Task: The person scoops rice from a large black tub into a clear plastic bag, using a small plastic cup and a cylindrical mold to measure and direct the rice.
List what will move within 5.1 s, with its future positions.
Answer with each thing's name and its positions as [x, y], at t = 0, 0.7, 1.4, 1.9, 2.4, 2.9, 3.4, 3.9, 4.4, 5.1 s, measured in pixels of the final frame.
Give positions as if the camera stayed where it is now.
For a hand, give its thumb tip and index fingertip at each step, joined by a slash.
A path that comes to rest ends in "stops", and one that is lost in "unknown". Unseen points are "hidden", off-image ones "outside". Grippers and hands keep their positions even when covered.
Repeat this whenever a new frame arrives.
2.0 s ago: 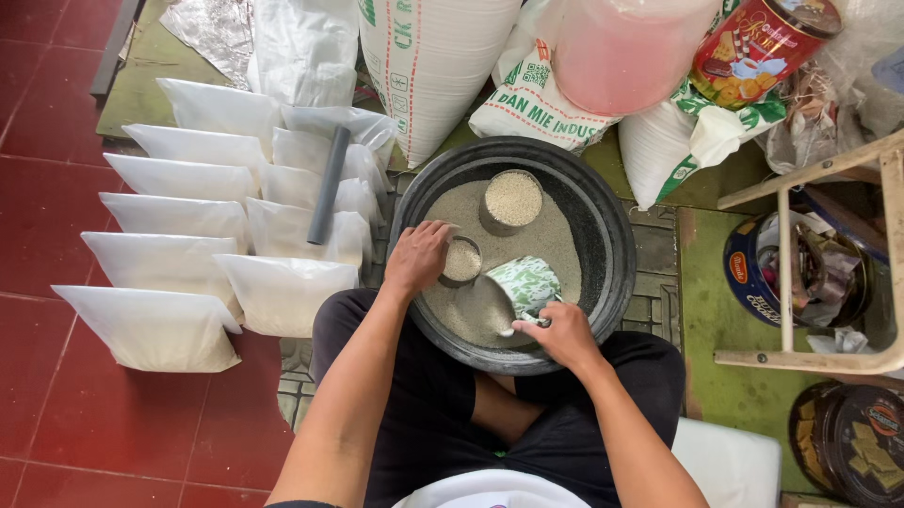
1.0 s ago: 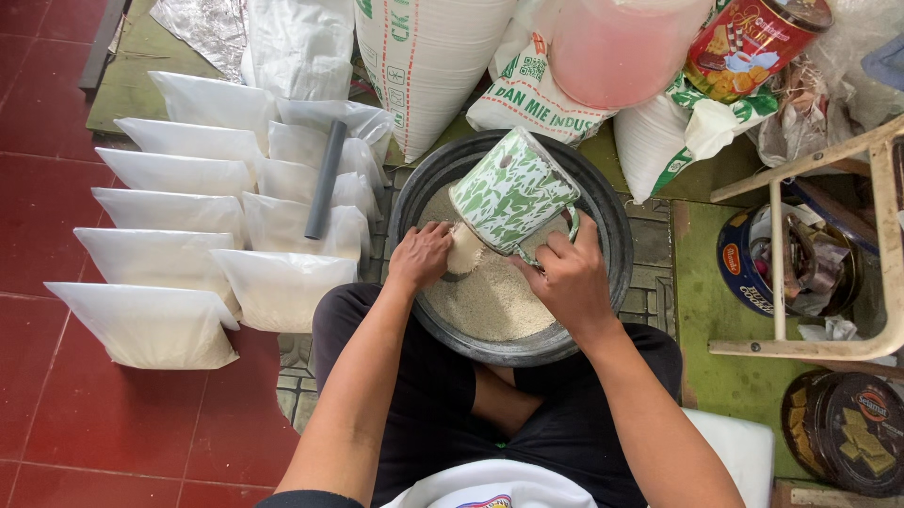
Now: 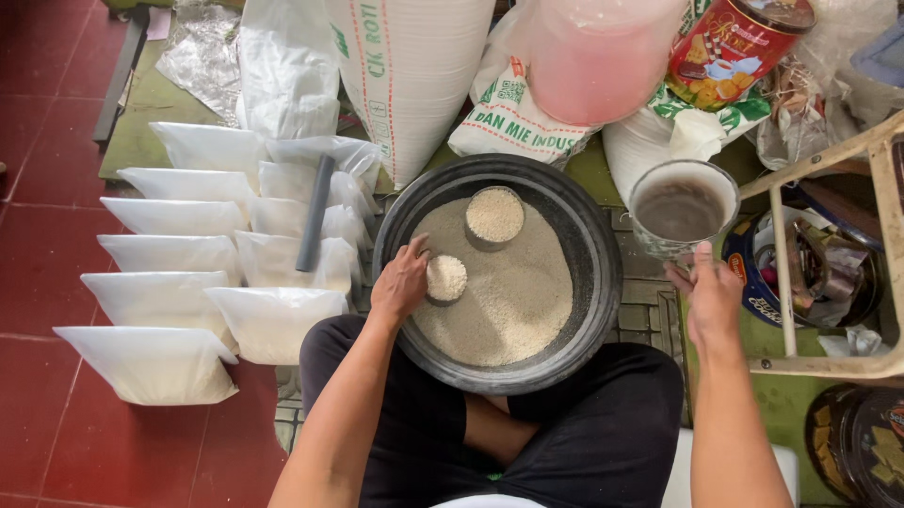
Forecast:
green and white enamel mug: [682, 209] [652, 252] stops
gray plastic pipe: [315, 213] [315, 213] [318, 206] [320, 200] [465, 285] [472, 314] [474, 293] [475, 298] [485, 288] [290, 185]
left hand: [420, 265]/[425, 261] [424, 264]/[435, 249] [330, 239]/[309, 228] [326, 244]/[299, 236] [419, 289]/[407, 267] [427, 314]/[416, 289] [428, 278]/[429, 250] [425, 279]/[423, 254] [439, 261]/[442, 250] [294, 231]/[280, 239]
right hand: [704, 246]/[701, 281] [638, 285]/[660, 286] [538, 317]/[553, 296] [543, 312]/[548, 307] [515, 339]/[554, 286] [519, 340]/[520, 322] [520, 333]/[519, 308] [516, 341]/[514, 313] [521, 330]/[523, 306] [524, 330]/[531, 305]

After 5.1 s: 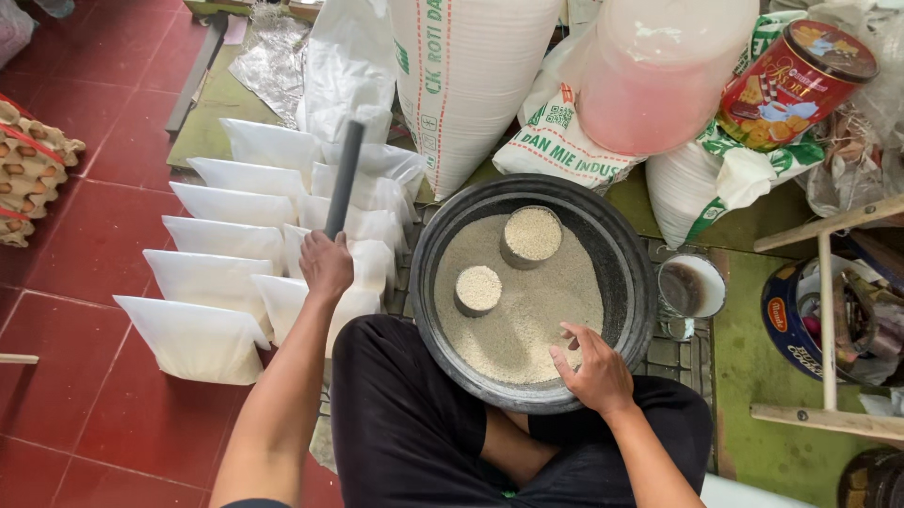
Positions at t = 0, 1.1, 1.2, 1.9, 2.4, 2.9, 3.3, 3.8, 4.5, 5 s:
gray plastic pipe: [342, 186] [359, 219] stops
small metal measuring cup: [477, 291] [477, 291] [477, 291] [482, 292] [576, 281] [584, 254] [577, 246] [564, 234] [576, 219] [561, 213]
left hand: [341, 230]/[326, 236] [443, 251]/[448, 240] stops
right hand: [554, 351]/[563, 327] [521, 351]/[549, 296] [495, 343]/[531, 283] [469, 318]/[499, 275] [551, 301]/[600, 254] [574, 282]/[602, 228] [576, 273]/[594, 216] [572, 260]/[572, 201] [593, 241]/[589, 184] [578, 237]/[571, 175]

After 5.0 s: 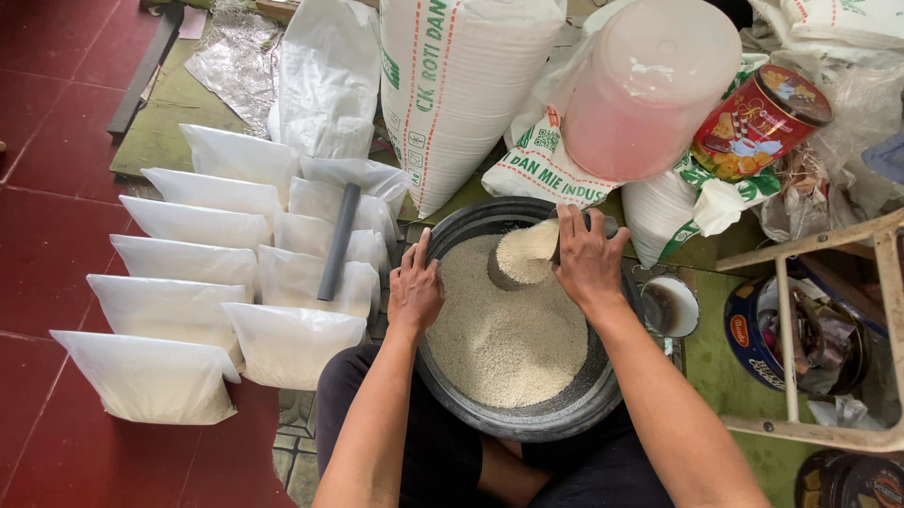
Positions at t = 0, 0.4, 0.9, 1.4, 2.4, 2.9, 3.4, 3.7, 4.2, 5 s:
gray plastic pipe: [339, 241] [339, 241] [339, 241] [339, 241] [339, 241] [339, 241] [339, 241] [335, 237] [390, 204] [537, 238]
small metal measuring cup: [552, 241] [573, 261] [572, 294] [463, 308] stops
left hand: [435, 278]/[436, 270] [435, 280]/[437, 270] [434, 279]/[437, 271] [431, 276]/[435, 267] [434, 275]/[435, 270] [433, 276]/[434, 268] [424, 249]/[416, 230] [332, 275]/[314, 267] [386, 243]/[360, 232] [499, 242]/[497, 217]
right hand: [567, 264]/[563, 205] [585, 283]/[582, 224] [559, 319]/[597, 271] [455, 334]/[477, 282] [496, 370]/[495, 359] [586, 333]/[587, 328] [558, 350]/[580, 338] [567, 347]/[579, 338] [560, 347]/[581, 335] [583, 258]/[591, 245]

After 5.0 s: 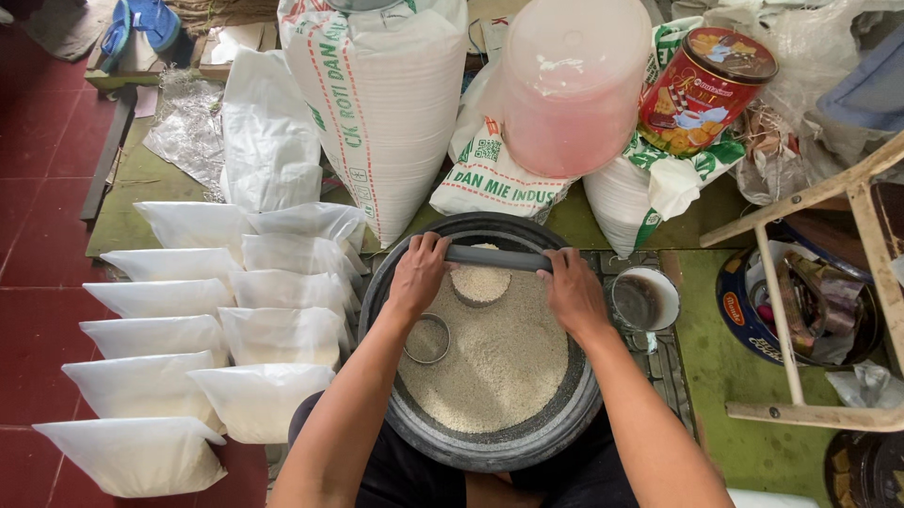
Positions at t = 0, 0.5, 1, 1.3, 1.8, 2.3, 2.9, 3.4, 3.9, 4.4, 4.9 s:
gray plastic pipe: [490, 258] [485, 293] [484, 301] [483, 292] [484, 267] [486, 252] [486, 295] [485, 313] [293, 278] [302, 287] [302, 287]
left hand: [454, 268]/[447, 244] [437, 301]/[441, 276] [438, 307]/[440, 285] [439, 295]/[439, 271] [443, 271]/[442, 247] [444, 259]/[443, 238] [437, 298]/[438, 285] [431, 311]/[432, 298] [291, 320]/[278, 331] [329, 300]/[292, 304] [407, 337]/[383, 310]
right hand: [540, 271]/[547, 255] [536, 304]/[544, 287] [535, 316]/[540, 299] [531, 308]/[538, 292] [533, 279]/[540, 264] [533, 264]/[543, 249] [536, 305]/[542, 291] [538, 332]/[545, 310] [545, 399]/[550, 381] [534, 400]/[541, 386] [735, 482]/[751, 475]

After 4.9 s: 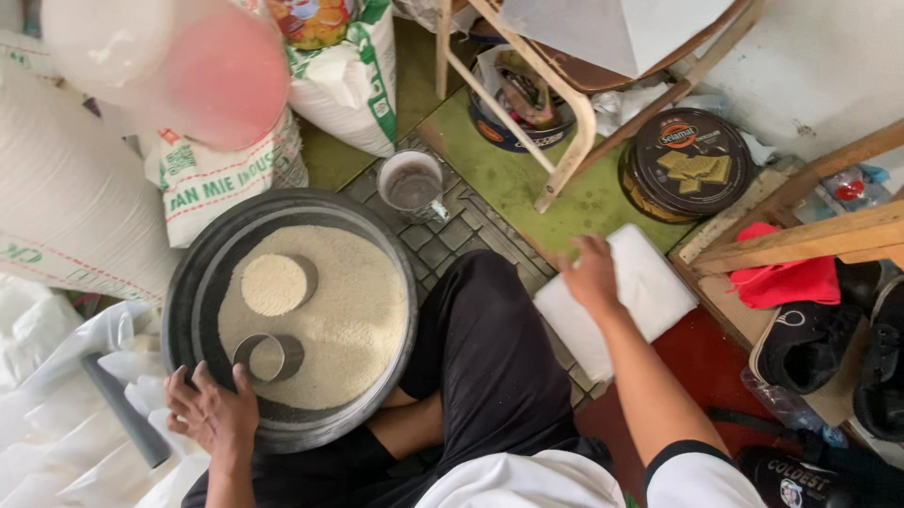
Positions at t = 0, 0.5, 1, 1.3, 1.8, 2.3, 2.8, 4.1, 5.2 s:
empty clear plastic bag: [607, 31] [607, 31] [607, 31] [607, 31] outside [635, 4] [399, 195] [385, 336] [340, 345]
left hand: [242, 368]/[203, 365] [247, 369]/[210, 366] [249, 367]/[215, 365] [249, 368]/[213, 365] [243, 370]/[207, 370] [241, 368]/[201, 366] [285, 340]/[290, 275] [346, 303]/[353, 290] [227, 352]/[225, 340]
right hand: [562, 255]/[572, 240] [640, 291]/[693, 280] [667, 306]/[680, 295] [675, 307]/[691, 304] [609, 61]/[682, 16] [665, 44]/[668, 36] [407, 350]/[395, 338] [431, 390]/[428, 393] [409, 353]/[409, 324]

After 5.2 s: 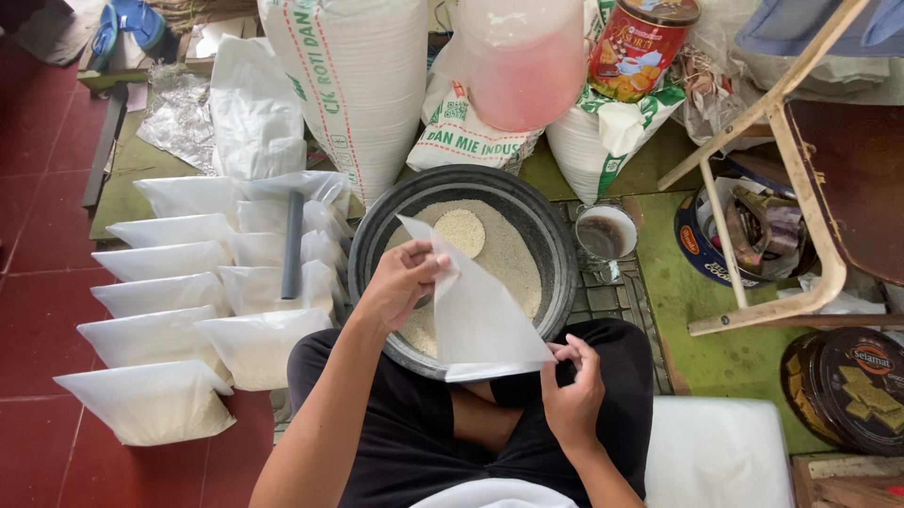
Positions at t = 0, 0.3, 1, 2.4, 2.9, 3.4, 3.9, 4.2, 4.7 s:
empty clear plastic bag: [477, 313] [476, 282] [485, 274] [489, 263] [482, 126] [457, 149] [456, 178] [452, 190] [463, 185]
left hand: [447, 258]/[442, 249] [390, 185]/[417, 179] [464, 337]/[464, 321] [476, 264]/[449, 229] [407, 176]/[401, 175] [419, 195]/[416, 190] [420, 226]/[423, 216] [415, 241]/[419, 243] [426, 238]/[421, 234]
right hand: [551, 358]/[569, 337] [519, 319]/[519, 326] [520, 235]/[516, 245] [501, 245]/[505, 247] [538, 156]/[547, 151] [498, 182]/[498, 170] [480, 220]/[488, 210] [500, 239]/[497, 233] [504, 255]/[498, 251]

